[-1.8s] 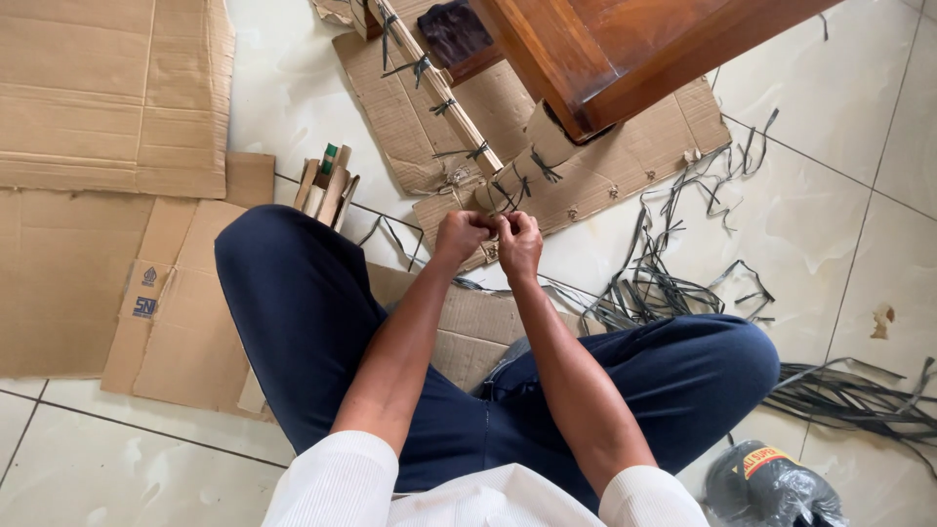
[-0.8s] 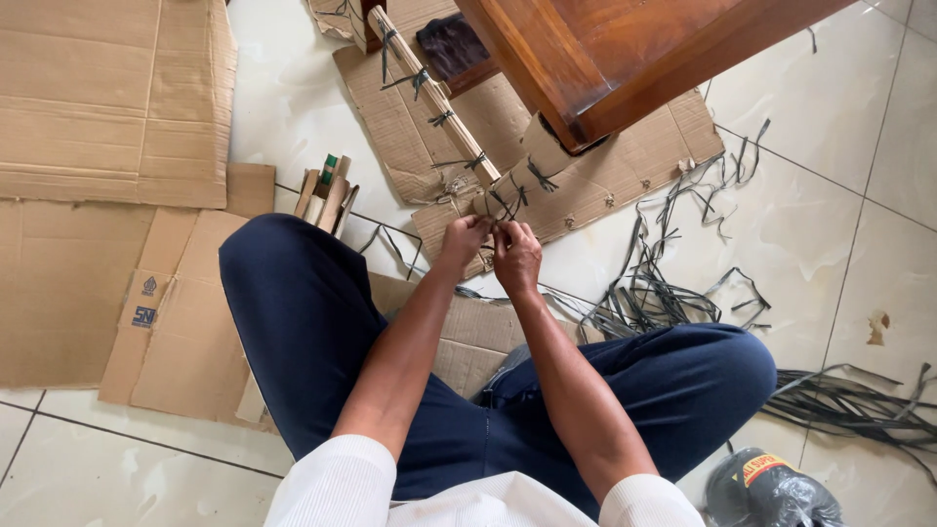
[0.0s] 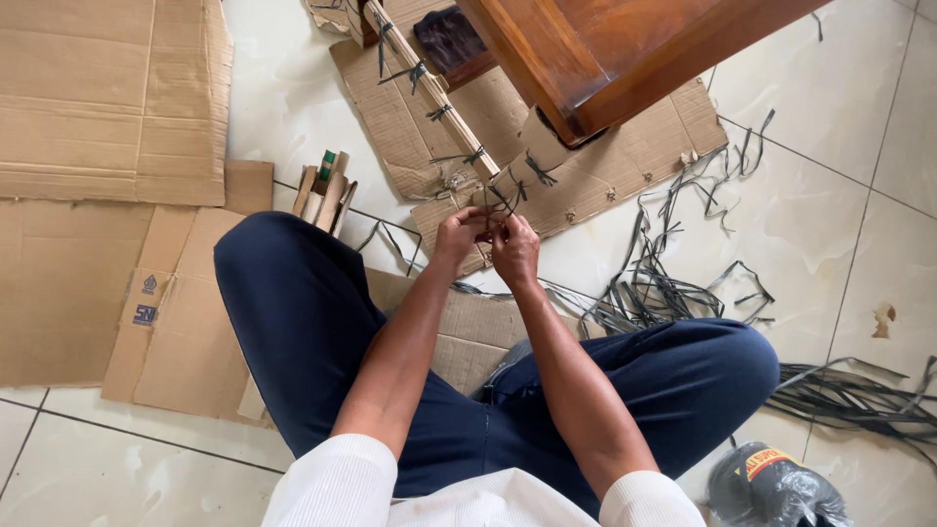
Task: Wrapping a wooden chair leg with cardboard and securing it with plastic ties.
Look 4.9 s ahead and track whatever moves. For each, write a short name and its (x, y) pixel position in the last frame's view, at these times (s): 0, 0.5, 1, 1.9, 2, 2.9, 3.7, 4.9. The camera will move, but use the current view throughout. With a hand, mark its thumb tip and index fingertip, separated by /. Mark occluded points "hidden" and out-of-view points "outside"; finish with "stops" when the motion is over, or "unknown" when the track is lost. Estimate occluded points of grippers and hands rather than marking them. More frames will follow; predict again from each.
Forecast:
left hand: (485, 221)/(491, 209) (479, 216)/(476, 213) (468, 213)/(462, 212) (459, 210)/(468, 206) (461, 213)/(472, 208) (481, 201)/(477, 212) (488, 206)/(481, 210) (478, 211)/(482, 211)
right hand: (495, 223)/(496, 218) (500, 222)/(505, 221) (514, 215)/(520, 216) (509, 225)/(511, 217) (503, 229)/(501, 218) (491, 219)/(494, 209) (489, 221)/(487, 218) (487, 218)/(484, 212)

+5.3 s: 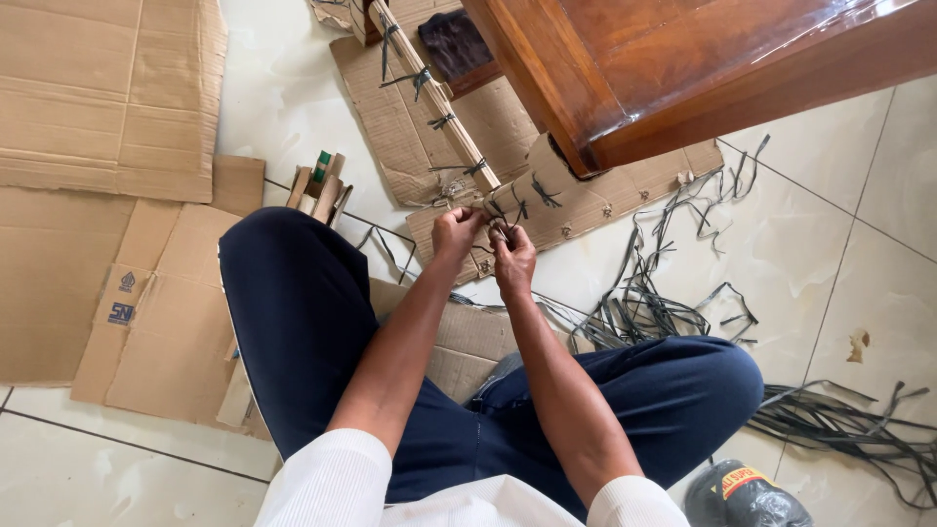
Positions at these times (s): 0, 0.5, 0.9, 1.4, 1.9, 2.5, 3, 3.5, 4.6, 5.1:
thin black plastic strip: hidden hidden hidden hidden hidden hidden hidden hidden (581, 299) (612, 293)
left hand: (483, 212)/(481, 215) (476, 204)/(480, 206) (488, 219)/(482, 224) (495, 223)/(490, 227) (495, 225)/(480, 231) (486, 236)/(480, 242) (518, 233)/(498, 222) (554, 242)/(529, 228) (558, 283)/(548, 273) (570, 285)/(564, 277)
right hand: (494, 229)/(494, 227) (500, 235)/(510, 233) (495, 236)/(498, 241) (491, 239)/(492, 243) (482, 257)/(487, 258) (485, 294)/(487, 290) (561, 287)/(561, 285) (566, 297)/(571, 291) (625, 312)/(633, 300) (668, 285)/(672, 282)

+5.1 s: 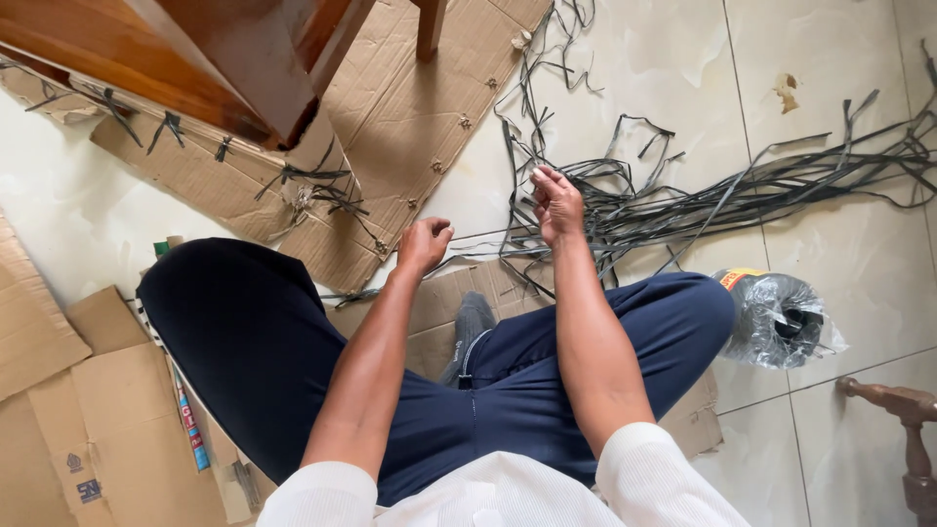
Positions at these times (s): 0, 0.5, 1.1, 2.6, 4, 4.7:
thin black plastic strip: (495, 212) (472, 190) (448, 224) (485, 254) (484, 244) hidden
left hand: (451, 229)/(447, 224) (464, 208)/(468, 201) (385, 186)/(392, 189) (466, 271)/(465, 267) (466, 277)/(464, 254) (459, 263)/(455, 224)
right hand: (538, 173)/(544, 166) (489, 200)/(482, 193) (479, 238)/(480, 239) (514, 244)/(509, 238) (531, 219)/(534, 219) (614, 183)/(658, 202)

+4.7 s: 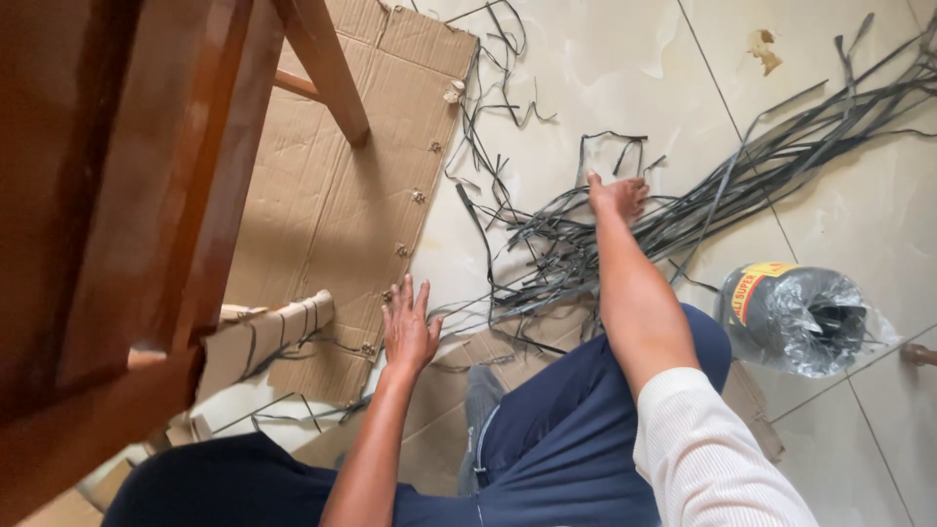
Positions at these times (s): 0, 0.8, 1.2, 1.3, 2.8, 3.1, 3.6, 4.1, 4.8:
black plastic tie: hidden hidden hidden hidden (426, 294) (436, 301) (413, 304) (396, 287) (370, 315)
tangle of black plastic offcuts: (493, 114) (493, 114) (520, 109) (515, 113) (441, 274) stops
left hand: (441, 320)/(425, 281) (441, 324)/(423, 281) (441, 328)/(425, 282) (440, 328)/(425, 282) (417, 318)/(414, 303) (406, 303)/(418, 290) (395, 300)/(397, 287) (358, 293)/(363, 291) (380, 315)/(383, 312)
right hand: (590, 172)/(647, 176) (583, 164)/(591, 161) (493, 106)/(542, 100) (478, 120)/(531, 103) (448, 279)/(453, 270) (426, 294)/(419, 301) (418, 341)/(421, 347) (463, 241)/(469, 234) (385, 341)/(388, 340)

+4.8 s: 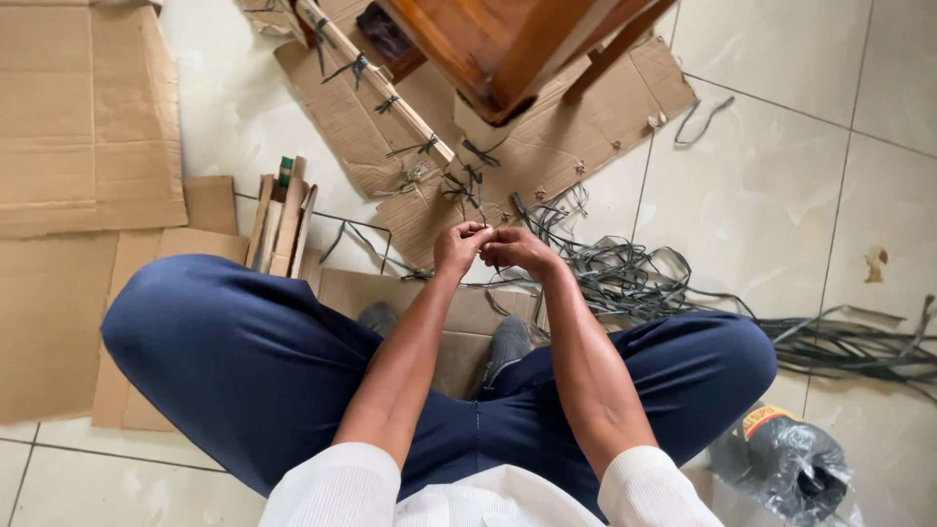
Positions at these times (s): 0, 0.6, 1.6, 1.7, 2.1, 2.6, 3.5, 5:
black plastic tie: (485, 222) (454, 183) (450, 186) (447, 187) (469, 188) (461, 202) (459, 197) (464, 209)
left hand: (489, 229)/(486, 231) (415, 193)/(410, 184) (404, 203)/(407, 210) (408, 203)/(406, 208) (431, 204)/(439, 210) (446, 220)/(453, 222) (462, 227)/(460, 231) (452, 185)/(449, 188)
right hand: (487, 246)/(484, 249) (503, 172)/(499, 174) (492, 196)/(502, 205) (491, 198)/(495, 206) (494, 215)/(496, 225) (470, 234)/(474, 236) (467, 217)/(468, 223) (463, 213)/(465, 221)

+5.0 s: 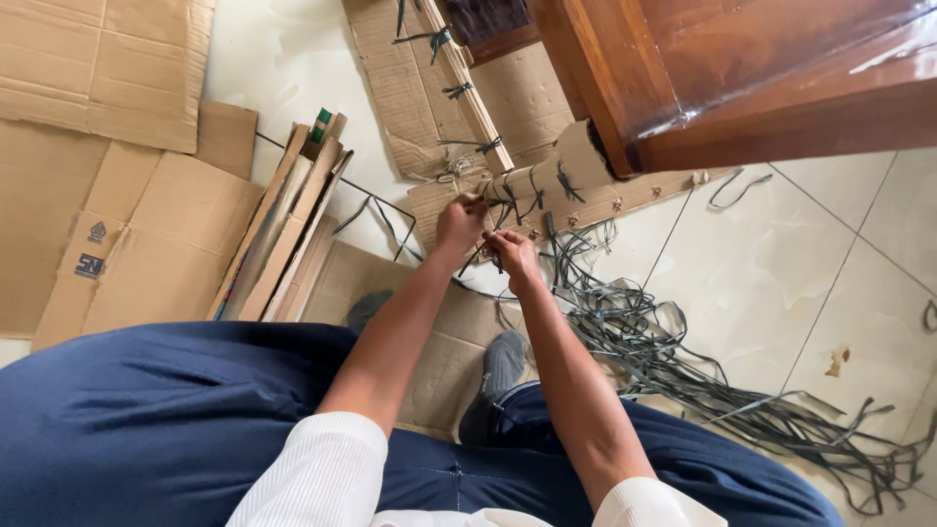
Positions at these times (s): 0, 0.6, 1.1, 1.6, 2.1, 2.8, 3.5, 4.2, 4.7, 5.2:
black plastic tie: (490, 227) (485, 229) (485, 231) (488, 242) (484, 245) (478, 246) (478, 247) (479, 218) (482, 210) (477, 209)
left hand: (487, 200)/(480, 200) (481, 199)/(477, 200) (483, 248)/(486, 245) (481, 255)/(479, 250) (477, 253)/(470, 249) (463, 228)/(478, 243) (473, 253)/(472, 246) (445, 219)/(444, 218) (438, 209)/(440, 210) (441, 226)/(445, 221)
right hand: (488, 231)/(487, 240) (490, 238)/(487, 249) (491, 238)/(488, 243) (497, 250)/(497, 243) (491, 256)/(487, 248) (485, 249)/(487, 249) (487, 257)/(487, 252) (524, 230)/(526, 228) (529, 222)/(537, 221) (509, 242)/(508, 228)

